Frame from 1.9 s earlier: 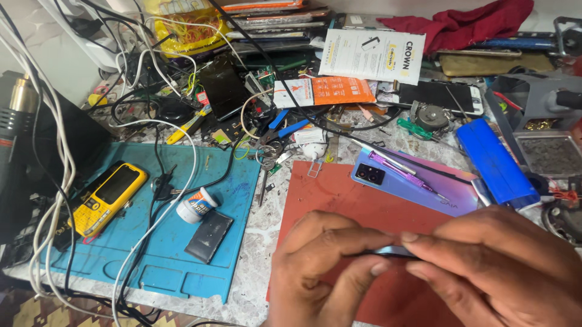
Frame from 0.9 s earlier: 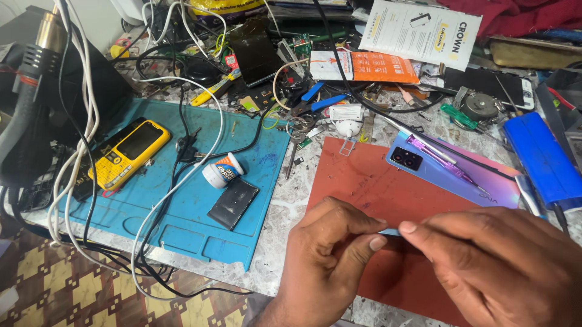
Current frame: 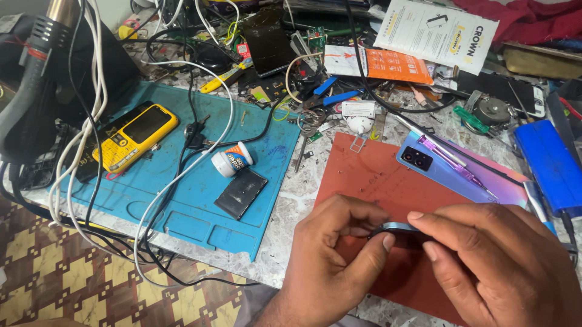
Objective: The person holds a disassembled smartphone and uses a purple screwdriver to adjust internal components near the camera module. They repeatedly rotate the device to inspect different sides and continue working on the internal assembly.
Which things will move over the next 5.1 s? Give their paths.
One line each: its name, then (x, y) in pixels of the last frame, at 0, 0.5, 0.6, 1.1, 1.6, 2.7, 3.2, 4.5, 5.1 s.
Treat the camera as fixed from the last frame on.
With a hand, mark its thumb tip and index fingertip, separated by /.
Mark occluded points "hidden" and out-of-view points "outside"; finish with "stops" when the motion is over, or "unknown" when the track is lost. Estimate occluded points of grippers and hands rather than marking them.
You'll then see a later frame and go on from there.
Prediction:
disassembled smartphone: (400, 230) (393, 225) (394, 222) (428, 224) (430, 224) (440, 227) (439, 229) (443, 233) (420, 229)
left hand: (388, 237)/(380, 217) (391, 234)/(385, 227) (391, 232)/(385, 223) (390, 230)/(383, 190) (391, 228)/(382, 186) (389, 232)/(383, 188) (393, 238)/(386, 189) (393, 236)/(392, 220) (402, 238)/(407, 224)
right hand: (432, 246)/(419, 215) (428, 248)/(406, 224) (419, 246)/(402, 219) (436, 227)/(440, 186) (435, 224)/(444, 182) (441, 218)/(443, 180) (443, 217)/(444, 178) (438, 239)/(431, 219) (439, 234)/(438, 228)

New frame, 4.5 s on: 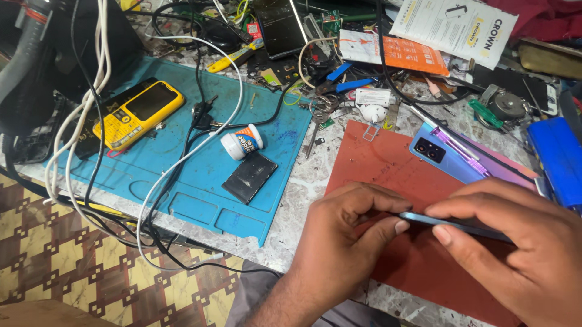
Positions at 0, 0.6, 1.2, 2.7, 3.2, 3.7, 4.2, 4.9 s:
disassembled smartphone: (450, 225) (426, 221) (421, 223) (434, 244) (442, 245) (444, 244) (441, 240) (405, 228)
left hand: (400, 226)/(400, 210) (410, 229)/(415, 215) (408, 230)/(410, 216) (359, 266)/(387, 192) (361, 265)/(383, 183) (372, 277)/(388, 187) (369, 276)/(393, 194) (377, 269)/(391, 178)
right hand: (444, 231)/(438, 212) (442, 227)/(442, 222) (431, 229)/(437, 222) (423, 286)/(447, 207) (435, 209)/(432, 187) (400, 173)/(405, 167) (405, 162)/(410, 156) (413, 255)/(412, 240)

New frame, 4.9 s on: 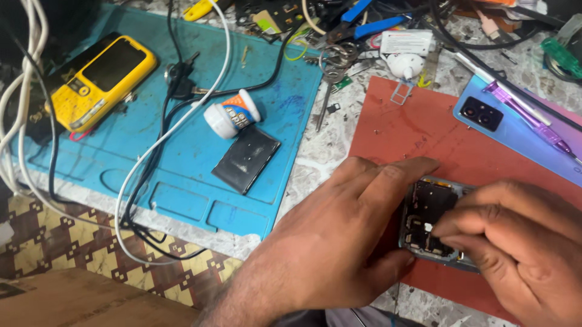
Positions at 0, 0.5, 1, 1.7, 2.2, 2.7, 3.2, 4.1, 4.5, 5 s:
disassembled smartphone: (441, 218) (438, 210) (439, 209) (450, 221) (494, 237) (494, 236) (495, 235) (460, 215) stops
purple screwdriver: (532, 123) (532, 123) (532, 123) (532, 123) (512, 93) (510, 84) (558, 72) (528, 255) (529, 258) (526, 282)
right hand: (441, 239)/(441, 223) (441, 260)/(430, 240) (439, 261)/(427, 240) (476, 235)/(461, 216) (530, 110)/(538, 99) (521, 112)/(532, 102) (558, 89)/(551, 81) (489, 243)/(500, 202) (490, 243)/(486, 217) (485, 251)/(510, 204)

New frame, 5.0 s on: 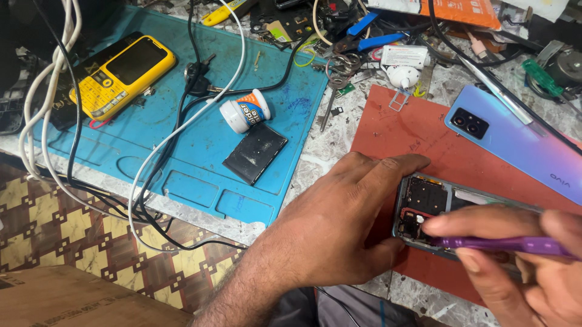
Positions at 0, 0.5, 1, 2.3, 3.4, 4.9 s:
disassembled smartphone: (450, 211) (443, 210) (441, 208) (445, 208) (449, 215) (463, 188)
purple screwdriver: (500, 244) (474, 230) (465, 227) (467, 222) (480, 201) (488, 140)
left hand: (396, 252)/(416, 153) (398, 247)/(415, 144) (392, 250)/(414, 139) (393, 250)/(409, 150) (392, 252)/(411, 148) (401, 214)/(406, 170)
right hand: (472, 248)/(495, 204) (424, 239)/(435, 203) (442, 227)/(472, 176) (439, 232)/(485, 173) (443, 228)/(552, 145) (492, 199)/(489, 173)

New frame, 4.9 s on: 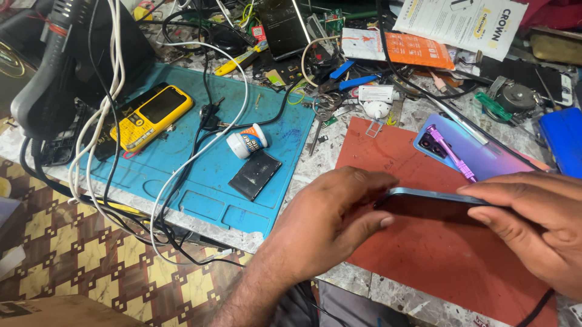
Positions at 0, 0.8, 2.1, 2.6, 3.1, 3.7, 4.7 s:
disassembled smartphone: (441, 202) (413, 193) (400, 218) (413, 231) (413, 230) (413, 231) (402, 229)
black charging cable: (541, 304) (541, 304) (541, 304) (522, 306) (523, 307) outside outside
left hand: (384, 225)/(387, 186) (372, 194)/(377, 182) (403, 250)/(384, 184) (385, 267)/(385, 196) (385, 267)/(383, 197) (380, 264)/(383, 197) (370, 265)/(375, 186)
right hand: (472, 213)/(467, 189) (458, 214)/(446, 188) (433, 249)/(428, 232) (534, 244)/(544, 225) (564, 213)/(576, 217) (500, 267)/(496, 246) (474, 261)/(472, 247)

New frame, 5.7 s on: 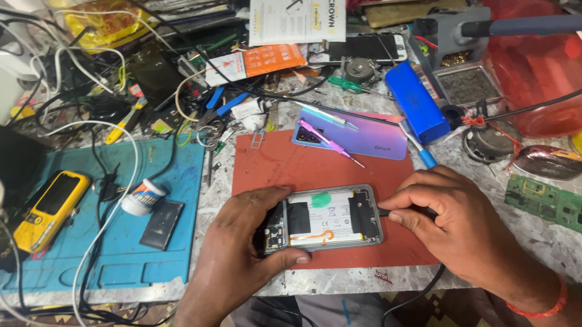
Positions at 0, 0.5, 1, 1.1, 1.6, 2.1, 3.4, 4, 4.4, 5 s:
disassembled smartphone: (320, 220) (325, 216) (334, 215) (334, 215) (335, 217) (323, 220) (339, 215) (330, 214) (330, 216) (324, 217)
purple screwdriver: (331, 144) (331, 144) (309, 130) (303, 126) (277, 175) (273, 194) (315, 133) (316, 160) (302, 168) (273, 174)
black charging cable: (435, 280) (413, 242) (413, 242) (413, 242) (413, 242) (413, 242) (413, 242) hidden hidden hidden
left hand: (307, 263)/(282, 191) (306, 259)/(277, 181) (301, 267)/(269, 189) (300, 263)/(262, 185) (303, 262)/(267, 184) (306, 264)/(269, 188) (309, 259)/(276, 188) (311, 259)/(280, 189) (313, 260)/(279, 187) (307, 262)/(273, 190)
right hand: (388, 218)/(386, 205) (382, 239)/(380, 175) (339, 144)/(339, 138) (324, 143)/(322, 136) (323, 177)/(321, 171) (319, 198)/(317, 190) (337, 124)/(339, 94) (344, 171)/(350, 113) (341, 177)/(334, 130) (316, 181)/(303, 133)

